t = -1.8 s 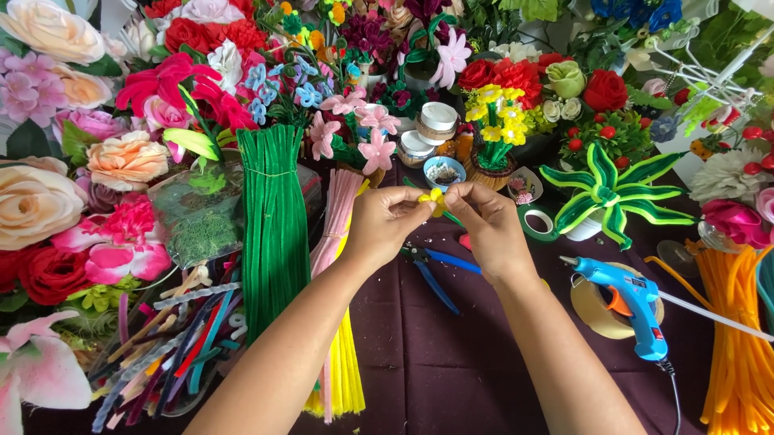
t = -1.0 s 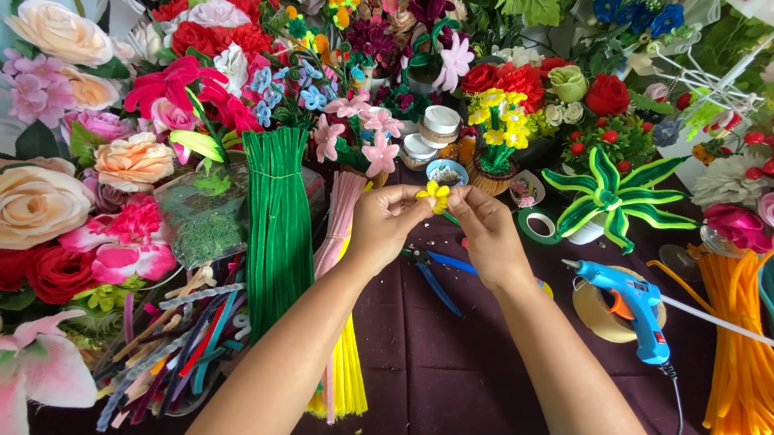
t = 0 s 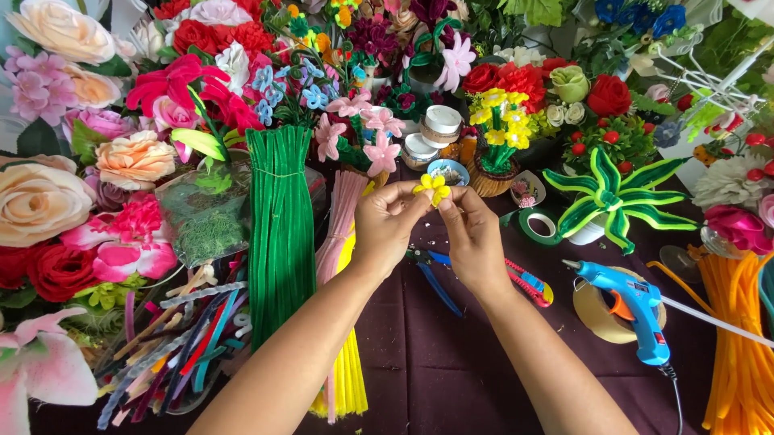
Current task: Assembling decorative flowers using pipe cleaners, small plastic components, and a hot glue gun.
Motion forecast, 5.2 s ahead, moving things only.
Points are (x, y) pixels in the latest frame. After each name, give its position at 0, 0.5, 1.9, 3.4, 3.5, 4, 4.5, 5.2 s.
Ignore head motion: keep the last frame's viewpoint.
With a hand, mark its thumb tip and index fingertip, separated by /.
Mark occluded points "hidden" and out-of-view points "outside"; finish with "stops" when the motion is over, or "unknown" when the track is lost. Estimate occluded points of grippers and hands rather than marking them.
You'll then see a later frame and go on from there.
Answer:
small yellow pipe cleaner flower with green stem: (433, 188) (438, 206) (434, 196) (442, 208) (442, 208) (438, 198) (438, 207) (440, 199)
left hand: (437, 193)/(436, 182) (443, 210)/(440, 200) (436, 200)/(439, 187) (442, 212)/(442, 207) (442, 212)/(442, 207) (443, 206)/(443, 189) (439, 212)/(438, 193) (444, 206)/(443, 188)
right hand: (441, 198)/(432, 206) (450, 193)/(446, 200) (447, 193)/(442, 204) (452, 195)/(454, 202) (454, 195)/(453, 205) (450, 188)/(440, 201) (450, 197)/(450, 203) (451, 192)/(445, 200)

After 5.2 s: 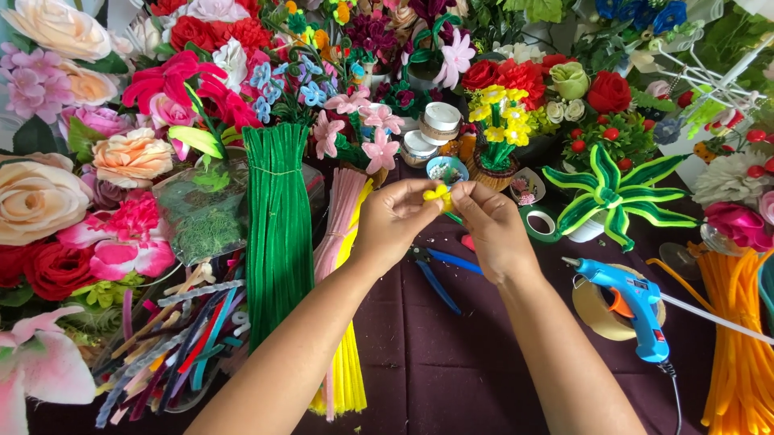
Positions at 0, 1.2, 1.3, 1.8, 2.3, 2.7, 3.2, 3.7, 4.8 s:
left hand: (443, 203)/(442, 185) (437, 204)/(437, 192) (437, 204)/(436, 191) (434, 203)/(434, 185) (433, 200)/(434, 186) (434, 195)/(444, 179) (440, 200)/(444, 195) (440, 211)/(446, 208) (433, 204)/(440, 215)
right hand: (450, 189)/(444, 197) (449, 196)/(448, 204) (448, 199)/(445, 210) (451, 189)/(445, 196) (451, 191)/(444, 201) (454, 183)/(448, 197) (436, 211)/(439, 182) (442, 226)/(440, 197) (426, 227)/(430, 183)

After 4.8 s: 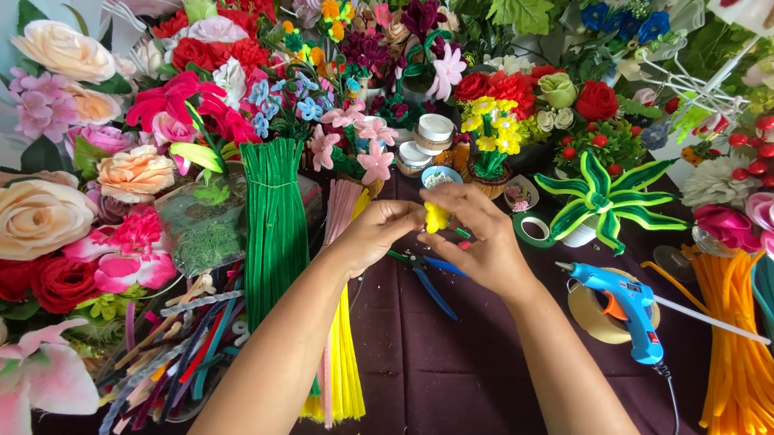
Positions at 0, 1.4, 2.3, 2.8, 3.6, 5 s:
small yellow pipe cleaner flower with green stem: (435, 217) (436, 207) (426, 204) stops
left hand: (427, 212)/(433, 223) (437, 214)/(437, 204) (424, 210)/(426, 194) (426, 210)/(429, 194) (428, 213)/(430, 201) (430, 207)/(427, 195)
right hand: (420, 235)/(422, 192) (426, 215)/(439, 194) (440, 209)/(435, 212) stops

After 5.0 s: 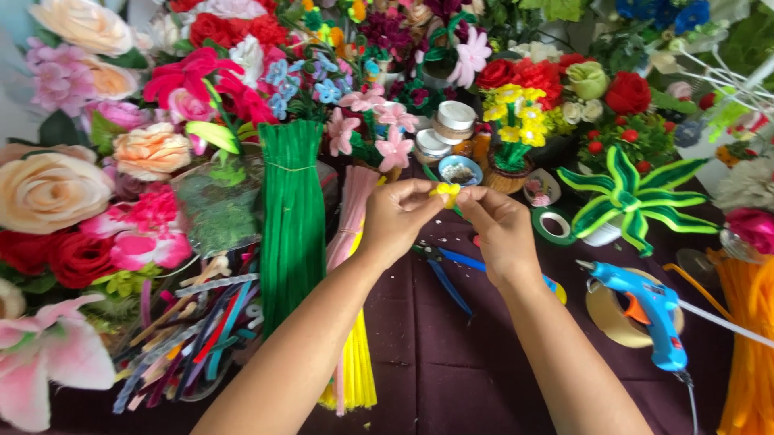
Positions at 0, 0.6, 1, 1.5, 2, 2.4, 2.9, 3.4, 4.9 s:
small yellow pipe cleaner flower with green stem: (446, 193) (440, 183) (407, 227) stops
bundle of green pipe cleaners: (293, 230) (293, 230) (293, 230) (306, 254) (287, 256) (240, 255) (242, 254) (244, 252) (293, 267)
bundle of pink pipe cleaners: (341, 248) (341, 248) (341, 248) (344, 285) (346, 285) (380, 309) (366, 317) stops
bundle of yellow pipe cleaners: (357, 341) (357, 341) (357, 341) (357, 341) (325, 379) (298, 350) (290, 351) stops
bundle of white pipe cleaners: hidden hidden hidden hidden (353, 201) (355, 276) (364, 295) (342, 293) (339, 302)
left hand: (449, 198)/(447, 185) (434, 184)/(439, 182) (382, 128)/(381, 117) (351, 233)/(351, 222) (313, 253)/(317, 208) (257, 243)/(287, 183) (258, 239)/(287, 184) (260, 236)/(288, 185) (294, 235)/(300, 224)
right hand: (458, 197)/(455, 199) (449, 200)/(445, 201) (429, 230)/(429, 225) (362, 281)/(345, 269) (368, 277)/(343, 262) (381, 266)/(375, 261) (392, 289)/(374, 285) (345, 309)/(351, 262) (353, 252)/(351, 248)

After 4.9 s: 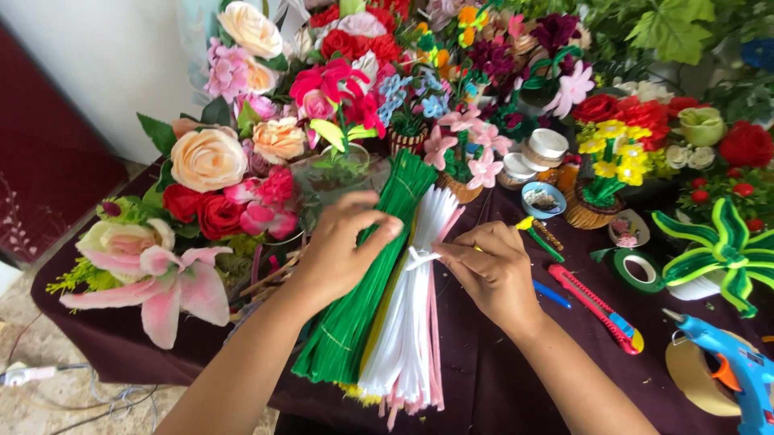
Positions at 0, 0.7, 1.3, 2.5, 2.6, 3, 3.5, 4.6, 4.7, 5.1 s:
short white pipe cleaner piece: (420, 256) (440, 256) (432, 258) (473, 255) (495, 242) (553, 209) (519, 227) (520, 216) (513, 213) (506, 209)
left hand: (390, 229)/(396, 220) (430, 255)/(433, 250) (426, 255)/(431, 257) (460, 245)/(462, 241) (481, 233)/(483, 232) (540, 209)/(530, 210) (504, 223)/(504, 228) (500, 221)/(502, 220) (497, 218)/(504, 220) (491, 205)/(495, 203)
right hand: (438, 254)/(436, 251) (457, 251)/(447, 256) (440, 256)/(439, 259) (466, 252)/(460, 242) (485, 245)/(477, 232) (548, 218)/(547, 221) (558, 214)/(537, 206) (500, 225)/(508, 213) (499, 228)/(508, 212) (496, 234)/(509, 214)

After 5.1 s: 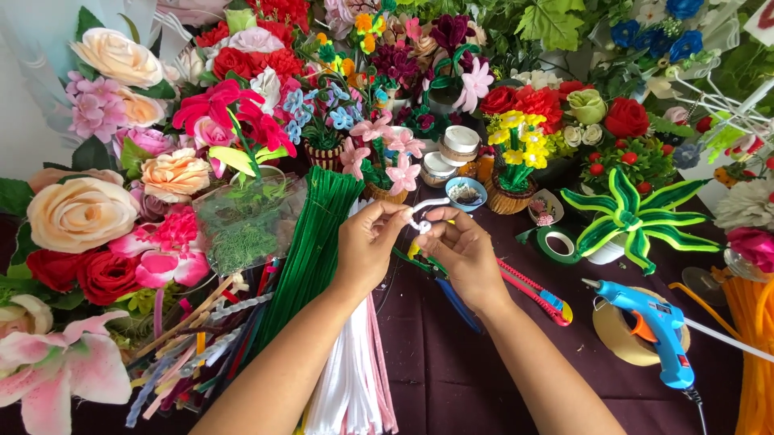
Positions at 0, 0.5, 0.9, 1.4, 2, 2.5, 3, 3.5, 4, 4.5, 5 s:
short white pipe cleaner piece: (422, 214) (426, 223) (427, 227) (421, 216) (401, 207) (410, 213) (416, 221) (386, 231) (421, 231) (425, 223) (424, 223)
left hand: (406, 213)/(410, 209) (414, 228)/(406, 206) (415, 230)/(402, 204) (412, 230)/(395, 204) (399, 209)/(370, 188) (409, 218)/(406, 203) (411, 216)/(415, 211) (380, 198)/(387, 205) (421, 233)/(419, 237) (416, 232)/(422, 231) (417, 232)/(420, 230)
right hand: (417, 240)/(427, 217) (415, 239)/(423, 227) (421, 237)/(431, 233) (426, 232)/(426, 233) (434, 238)/(428, 242) (414, 242)/(427, 218) (423, 234)/(423, 236) (391, 256)/(390, 283) (422, 234)/(430, 229) (465, 222)/(467, 228) (478, 217)/(472, 214)

